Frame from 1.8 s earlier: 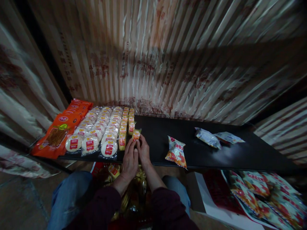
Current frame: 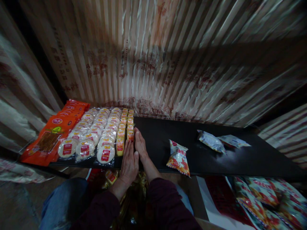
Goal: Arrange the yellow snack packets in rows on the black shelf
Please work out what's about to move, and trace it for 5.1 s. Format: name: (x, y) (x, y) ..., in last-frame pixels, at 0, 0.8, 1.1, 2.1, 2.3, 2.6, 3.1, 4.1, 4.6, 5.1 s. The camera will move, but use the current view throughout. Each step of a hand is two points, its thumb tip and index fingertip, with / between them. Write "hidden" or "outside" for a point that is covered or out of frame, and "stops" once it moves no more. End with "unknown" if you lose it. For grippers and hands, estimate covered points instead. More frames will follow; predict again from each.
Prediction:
yellow snack packet with red label: hidden hidden hidden hidden hidden hidden hidden (120, 196) (116, 203) (111, 203)
left hand: (137, 153)/(134, 142) (136, 152)/(134, 142) (136, 153)/(135, 142) (136, 155)/(136, 143) (136, 164)/(138, 152) (134, 185)/(139, 171) (114, 193)/(117, 185) (116, 199)/(118, 188) (114, 198)/(116, 191) (110, 191)/(110, 187)
right hand: (138, 131)/(134, 128) (138, 133)/(134, 131) (141, 138)/(136, 136) (139, 138)/(136, 134) (139, 145)/(136, 141) (137, 167)/(133, 159) (124, 201)/(116, 189) (130, 197)/(127, 189) (123, 206)/(119, 196) (120, 208)/(119, 197)

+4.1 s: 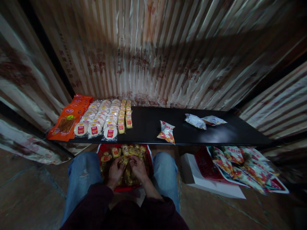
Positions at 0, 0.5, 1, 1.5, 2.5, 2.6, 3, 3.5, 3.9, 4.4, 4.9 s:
yellow snack packet with red label: (124, 162) (121, 164) (118, 164) (118, 163) (124, 157) (124, 158) (124, 158) (124, 159) (122, 160) (122, 161) (124, 157)
left hand: (121, 163)/(122, 158) (120, 164)/(121, 160) (117, 159)/(116, 157) (117, 156)/(116, 155) (124, 156)/(123, 152) (124, 156)/(123, 151) (123, 156)/(121, 153) (123, 158)/(120, 156) (123, 158)/(123, 157) (120, 159)/(122, 157) (125, 158)/(123, 156)
right hand: (132, 161)/(129, 157) (126, 162)/(123, 158) (125, 162)/(124, 159) (124, 164)/(123, 159) (128, 161)/(128, 155) (128, 162)/(128, 154) (128, 161)/(128, 155) (128, 161)/(127, 155) (127, 161)/(126, 156) stops

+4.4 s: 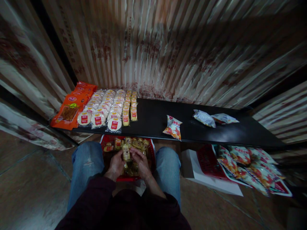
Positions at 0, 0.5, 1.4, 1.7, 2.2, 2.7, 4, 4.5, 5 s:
yellow snack packet with red label: (126, 153) (128, 149) (134, 144) (136, 135) (137, 120) (137, 116) stops
left hand: (124, 151)/(126, 149) (129, 150)/(126, 148) (131, 150)/(132, 143) (133, 141)/(132, 133) (135, 129)/(135, 122) (136, 125)/(136, 119) (136, 128)/(136, 117) stops
right hand: (132, 153)/(131, 149) (131, 154)/(129, 150) (136, 149)/(138, 140) (138, 139)/(139, 132) (138, 125)/(139, 118) (139, 121)/(138, 116) (138, 115)/(139, 113) stops

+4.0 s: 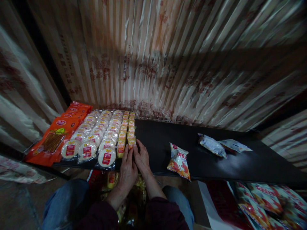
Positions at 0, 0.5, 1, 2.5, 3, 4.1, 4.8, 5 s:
yellow snack packet with red label: hidden hidden hidden hidden hidden (125, 178) (131, 189) (130, 191)
left hand: (132, 162)/(133, 147) (132, 159)/(133, 146) (133, 159)/(132, 146) (130, 177)/(134, 162) (124, 198)/(129, 182) (119, 188)/(123, 177) (126, 202)/(128, 190) (124, 202)/(126, 186)
right hand: (135, 145)/(136, 140) (136, 146)/(135, 142) (135, 147)/(134, 141) (136, 163)/(135, 152) (129, 191)/(122, 179) (127, 185)/(127, 174) (134, 196)/(135, 185) (134, 199)/(135, 187)

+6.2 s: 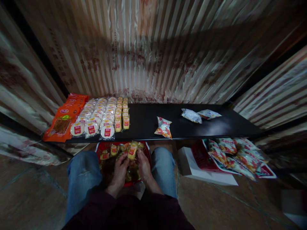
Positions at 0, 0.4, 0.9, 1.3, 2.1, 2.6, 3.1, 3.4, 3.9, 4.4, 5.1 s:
yellow snack packet with red label: (132, 151) (133, 151) (129, 153) (128, 157) (131, 150) (131, 146) (128, 133) (127, 127) stops
left hand: (130, 158)/(129, 154) (130, 159)/(129, 152) (128, 157)/(128, 154) (126, 157)/(128, 157) (128, 159)/(129, 151) (126, 157)/(127, 147) (125, 144)/(125, 135) (124, 138)/(124, 129) (124, 137)/(124, 128) (124, 136)/(125, 129) (122, 152)/(126, 145)

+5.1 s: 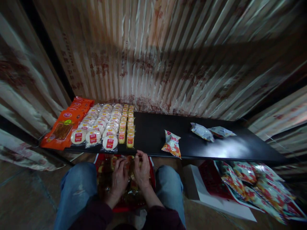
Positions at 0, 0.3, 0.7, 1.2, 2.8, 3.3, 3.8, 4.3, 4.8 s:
yellow snack packet with red label: hidden hidden (132, 162) (130, 164) (135, 173) (131, 174) (138, 176) (145, 177) (144, 171)
left hand: (124, 168)/(128, 160) (122, 177)/(126, 167) (129, 167)/(130, 159) (129, 164)/(127, 157) (131, 172)/(135, 177) (128, 173)/(131, 178) (137, 180)/(135, 181) (144, 180)/(141, 179) (142, 174)/(141, 172)
right hand: (137, 157)/(136, 152) (135, 169)/(131, 163) (139, 169)/(138, 159) (138, 169)/(137, 161) (143, 166)/(140, 171) (137, 170)/(135, 170) (143, 173)/(140, 173) (150, 174)/(147, 176) (149, 172)/(147, 169)

